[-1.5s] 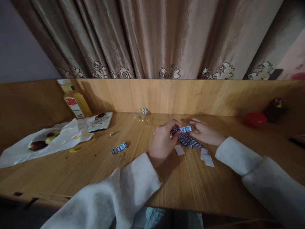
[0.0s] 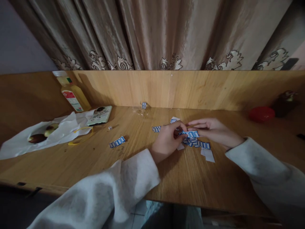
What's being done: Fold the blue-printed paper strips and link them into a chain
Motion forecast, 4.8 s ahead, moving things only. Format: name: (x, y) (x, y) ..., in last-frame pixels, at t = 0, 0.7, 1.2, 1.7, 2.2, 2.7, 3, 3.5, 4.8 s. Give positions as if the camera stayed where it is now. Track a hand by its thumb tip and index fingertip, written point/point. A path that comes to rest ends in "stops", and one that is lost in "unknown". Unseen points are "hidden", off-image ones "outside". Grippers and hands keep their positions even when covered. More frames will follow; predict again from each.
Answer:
bunch of blue-printed paper strips: (188, 134) (186, 138) (191, 127) (193, 128) (193, 126) (191, 129) (190, 128) (190, 138) (182, 132)
blue-printed paper strip: (192, 129) (191, 139) hidden hidden hidden hidden hidden hidden hidden
left hand: (185, 136)/(187, 133) (185, 140)/(188, 139) (191, 134)/(189, 133) (190, 134)/(190, 134) (188, 128)/(186, 130) (190, 133)/(186, 130) (186, 132)/(189, 128) (185, 140)/(190, 140) (180, 135)/(185, 132)
right hand: (189, 129)/(184, 127) (191, 140)/(189, 137) (192, 135)/(190, 133) (194, 134)/(195, 133) (197, 132)/(197, 130) (193, 136)/(193, 133) (198, 130)/(195, 126) (192, 142)/(188, 138) (199, 137)/(201, 138)

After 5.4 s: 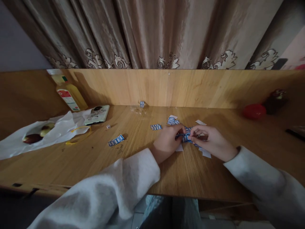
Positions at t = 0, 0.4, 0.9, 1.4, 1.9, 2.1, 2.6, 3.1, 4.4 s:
bunch of blue-printed paper strips: (182, 135) (184, 136) (185, 137) (177, 119) (175, 124) (177, 126) (179, 128) (183, 133) (182, 136)
left hand: (180, 137)/(187, 135) (183, 138)/(190, 137) (182, 138)/(189, 137) (177, 124)/(181, 119) (174, 126)/(179, 123) (175, 128)/(181, 125) (177, 129)/(183, 127) (182, 134)/(188, 133) (182, 139)/(189, 137)
right hand: (190, 139)/(192, 139) (192, 137)/(187, 138) (191, 138)/(187, 139) (200, 130)/(197, 127) (191, 128)/(189, 125) (193, 128)/(192, 130) (195, 133)/(195, 132) (197, 130)/(200, 128) (189, 137)/(186, 132)

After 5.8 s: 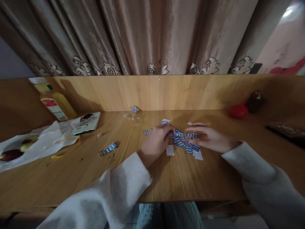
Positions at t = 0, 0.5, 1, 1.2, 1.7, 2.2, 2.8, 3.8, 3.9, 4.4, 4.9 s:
bunch of blue-printed paper strips: (173, 134) (173, 133) (173, 140) (176, 143) (177, 142) (178, 141) (162, 128) (166, 133) (166, 130) (177, 131) (178, 132)
blue-printed paper strip: (193, 135) (195, 136) (193, 140) (184, 145) (183, 141) (183, 141) hidden hidden hidden hidden hidden
blue-printed paper strip: hidden hidden hidden hidden hidden hidden (177, 135) (181, 132) (183, 131) (182, 134) hidden
left hand: (171, 135)/(176, 134) (171, 136)/(176, 135) (174, 140)/(179, 140) (175, 142)/(181, 141) (181, 146)/(185, 143) (178, 143)/(184, 142) (161, 130)/(164, 128) (166, 134)/(170, 132) (167, 132)/(171, 131) (176, 134)/(178, 133) (178, 134)/(181, 129)
right hand: (190, 139)/(186, 131) (194, 140)/(191, 137) (189, 144)/(189, 142) (182, 147)/(183, 147) (184, 141)/(187, 143) (180, 143)/(183, 144) (178, 132)/(176, 125) (181, 128)/(185, 128) (182, 126)/(185, 127) (182, 131)/(184, 124) (182, 135)/(182, 129)

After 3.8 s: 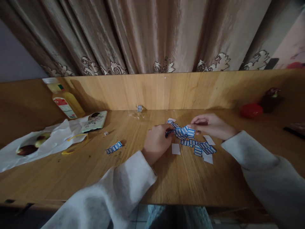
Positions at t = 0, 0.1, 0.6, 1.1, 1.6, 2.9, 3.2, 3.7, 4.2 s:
bunch of blue-printed paper strips: (172, 132) (172, 129) (183, 130) (184, 131) (190, 130) (190, 132) (188, 133) (191, 134) (185, 131)
blue-printed paper strip: hidden hidden hidden hidden hidden hidden hidden (192, 140) (203, 138)
left hand: (172, 133)/(176, 131) (173, 131)/(176, 130) (183, 133)/(185, 132) (185, 133)/(188, 128) (190, 132)/(187, 131) (191, 138)/(189, 137) (192, 137)/(189, 136) (194, 138)/(192, 138) (188, 132)/(185, 129)
right hand: (188, 127)/(191, 127) (189, 125)/(192, 126) (189, 130)/(191, 123) (189, 134)/(189, 128) (191, 129)/(195, 127) (193, 131)/(188, 131) (193, 132)/(185, 133) (195, 135)/(190, 136) (202, 135)/(202, 137)

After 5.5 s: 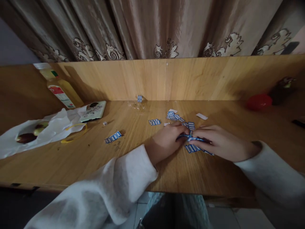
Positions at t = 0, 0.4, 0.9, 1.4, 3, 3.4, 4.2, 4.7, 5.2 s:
bunch of blue-printed paper strips: (184, 135) (185, 137) (191, 135) (191, 137) (181, 124) (178, 128) (177, 131) (180, 135) (185, 134)
blue-printed paper strip: hidden hidden hidden hidden (191, 127) (194, 131) (184, 131) (189, 134) (189, 133)
left hand: (186, 138)/(190, 137) (189, 143)/(193, 139) (189, 137)/(191, 136) (190, 138)/(193, 135) (176, 127)/(180, 126) (177, 130)/(181, 129) (181, 135)/(184, 133) (185, 139)/(188, 135) (184, 136)/(189, 135)
right hand: (191, 142)/(193, 146) (190, 138)/(190, 139) (191, 138)/(190, 133) (195, 137)/(193, 139) (190, 124)/(185, 121) (194, 127)/(196, 126) (188, 131)/(184, 125) (191, 135)/(188, 135) (189, 137)/(188, 136)

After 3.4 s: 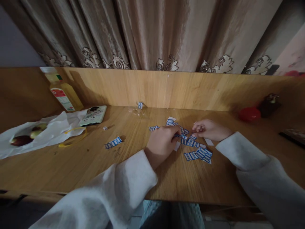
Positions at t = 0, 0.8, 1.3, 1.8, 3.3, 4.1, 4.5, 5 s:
bunch of blue-printed paper strips: (178, 135) (176, 138) (180, 142) (185, 142) (171, 127) (176, 137) (176, 137) (178, 139)
blue-printed paper strip: (192, 139) (184, 139) (188, 141) (188, 141) hidden hidden hidden hidden
blue-printed paper strip: hidden hidden hidden hidden (181, 132) (189, 130) (182, 137) (189, 139)
left hand: (177, 137)/(181, 136) (180, 143)/(183, 141) (184, 146)/(187, 143) (184, 144)/(188, 143) (168, 129)/(172, 126) (178, 140)/(181, 138) (180, 141)/(181, 138) (180, 143)/(184, 140)
right hand: (192, 136)/(194, 134) (188, 139)/(184, 133) (190, 143)/(188, 143) (188, 145)/(187, 144) (180, 133)/(179, 130) (191, 127)/(191, 123) (185, 140)/(185, 137) (187, 140)/(181, 135)

